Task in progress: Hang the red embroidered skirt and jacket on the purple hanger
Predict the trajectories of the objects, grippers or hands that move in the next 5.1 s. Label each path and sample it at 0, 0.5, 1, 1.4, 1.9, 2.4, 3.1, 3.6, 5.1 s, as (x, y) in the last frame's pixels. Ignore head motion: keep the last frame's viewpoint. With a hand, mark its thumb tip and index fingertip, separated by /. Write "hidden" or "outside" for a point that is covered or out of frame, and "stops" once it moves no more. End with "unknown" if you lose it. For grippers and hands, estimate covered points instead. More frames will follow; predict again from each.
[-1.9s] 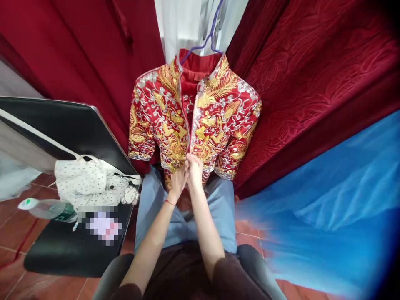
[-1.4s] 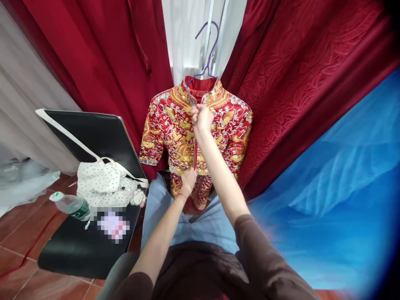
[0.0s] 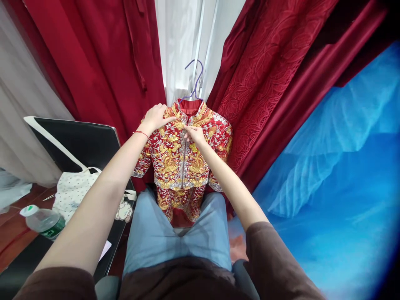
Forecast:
red and gold embroidered jacket: (184, 150) (185, 151) (184, 146) (183, 143) (186, 140) (186, 140) (184, 140) (186, 139) (184, 143)
left hand: (176, 117)/(167, 113) (175, 118)/(165, 120) (173, 97)/(165, 107) (173, 109)/(163, 115) stops
right hand: (183, 125)/(182, 130) (197, 120)/(206, 116) (211, 108)/(212, 111) (210, 109)/(210, 115) (215, 110)/(213, 115) (215, 112)/(212, 116) (191, 125)/(192, 126) (191, 126)/(192, 126) (191, 128)/(190, 132)

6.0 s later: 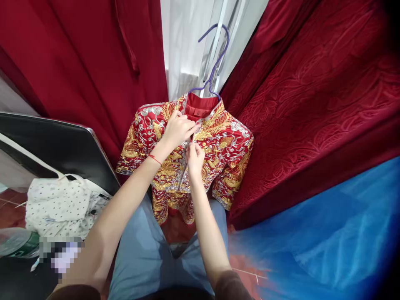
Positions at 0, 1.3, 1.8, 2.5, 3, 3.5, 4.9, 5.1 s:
red and gold embroidered jacket: (188, 150) (190, 146) (190, 147) (190, 146) (191, 152) (194, 158) (215, 177) (226, 183)
left hand: (198, 124)/(192, 133) (160, 198)/(156, 201) unknown
right hand: (189, 142)/(189, 152) (189, 200)/(188, 207) (185, 200)/(186, 208) (207, 138)/(217, 129) (218, 115)/(223, 121) (215, 117)/(221, 127) (250, 134)/(253, 137) (264, 148)/(268, 152)

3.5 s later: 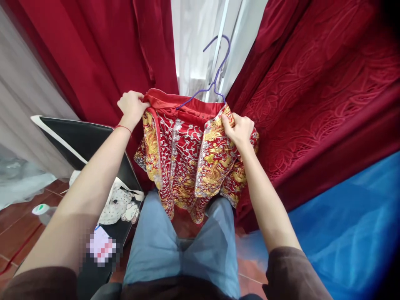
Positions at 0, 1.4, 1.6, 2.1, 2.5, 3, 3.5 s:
red and gold embroidered jacket: (203, 154) (223, 172) (233, 177) (256, 226) (247, 253) (207, 234) (191, 236)
red embroidered skirt: (184, 163) (184, 163) (184, 163) (184, 163) (184, 163) (184, 163) (193, 143)
left hand: (150, 103)/(144, 100) (174, 101)/(169, 108) (172, 101)/(167, 107) (172, 100)/(167, 107) (176, 104)/(170, 108) (210, 173)/(205, 157) (187, 192)/(186, 195)
right hand: (222, 115)/(229, 125) (256, 129)/(261, 133) (271, 142)/(277, 147) (288, 212)/(293, 211) (263, 240)/(262, 254) (214, 167)/(212, 172) (219, 150)/(220, 152)

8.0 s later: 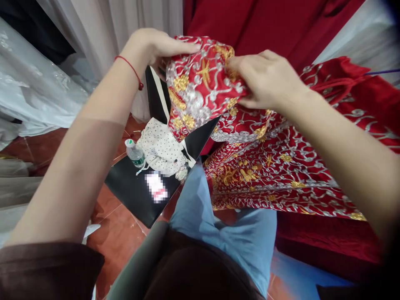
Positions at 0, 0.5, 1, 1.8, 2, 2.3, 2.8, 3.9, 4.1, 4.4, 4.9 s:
red and gold embroidered jacket: (203, 83) (227, 56) (182, 86) (181, 89) stops
red embroidered skirt: (288, 158) (288, 158) (288, 158) (293, 167) (290, 165) (282, 168) (295, 174) (297, 169) (296, 165) (307, 169) (312, 171)
left hand: (204, 54)/(184, 64) outside (148, 73)/(141, 84) (284, 83)/(278, 67) (378, 76)/(378, 50) (385, 86)/(337, 100) (399, 113)/(360, 112) outside/(378, 115) (383, 130)/(381, 114) (344, 137)/(380, 111) (342, 138)/(379, 110)
right hand: (234, 102)/(224, 77) (265, 39)/(262, 29) (219, 107)/(200, 83) (362, 120)/outside (351, 143)/(382, 115) (355, 145)/(380, 123) (351, 143)/(351, 133) (329, 215)/(314, 217) (320, 201)/(314, 196) (324, 189)/(346, 183) (389, 157)/(381, 149)

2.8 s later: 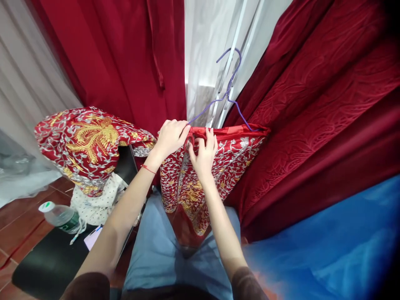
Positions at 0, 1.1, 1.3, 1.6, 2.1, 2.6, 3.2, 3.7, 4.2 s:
red embroidered skirt: (203, 171) (206, 167) (204, 164) (208, 164) stops
left hand: (189, 126)/(188, 128) (191, 128)/(193, 128) (192, 134)/(193, 127) (188, 141)/(192, 126) (186, 143)/(191, 126) (192, 131)/(192, 127) (191, 135)/(191, 127) (193, 134)/(192, 128) (192, 139)/(194, 128)
right hand: (192, 143)/(193, 138) (218, 189)/(214, 196) (207, 183)/(207, 180) (194, 173)/(201, 165) (196, 146)/(198, 143) (195, 133)/(198, 147) (198, 139)/(199, 145) (198, 140)/(202, 155) (196, 160)/(199, 163)

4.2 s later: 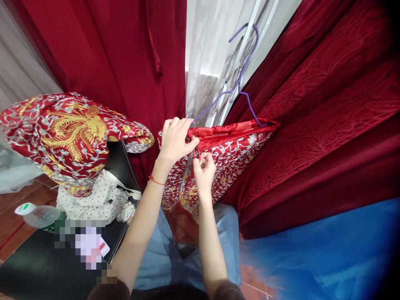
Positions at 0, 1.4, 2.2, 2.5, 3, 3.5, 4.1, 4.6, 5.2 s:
left hand: (193, 136)/(195, 124) (191, 135)/(193, 122) (195, 140)/(200, 123) (197, 131)/(198, 128) (196, 124)/(195, 129) (198, 125)/(194, 131) (198, 131)/(195, 130) (198, 131)/(195, 129) (198, 128)/(195, 128)
right hand: (196, 160)/(200, 163) (184, 194)/(187, 197) (192, 140)/(193, 144) (191, 138)/(191, 141) (193, 136)/(191, 144) (189, 166)/(191, 175) (189, 148)/(189, 151) (190, 146)/(190, 156) (191, 144)/(191, 155)

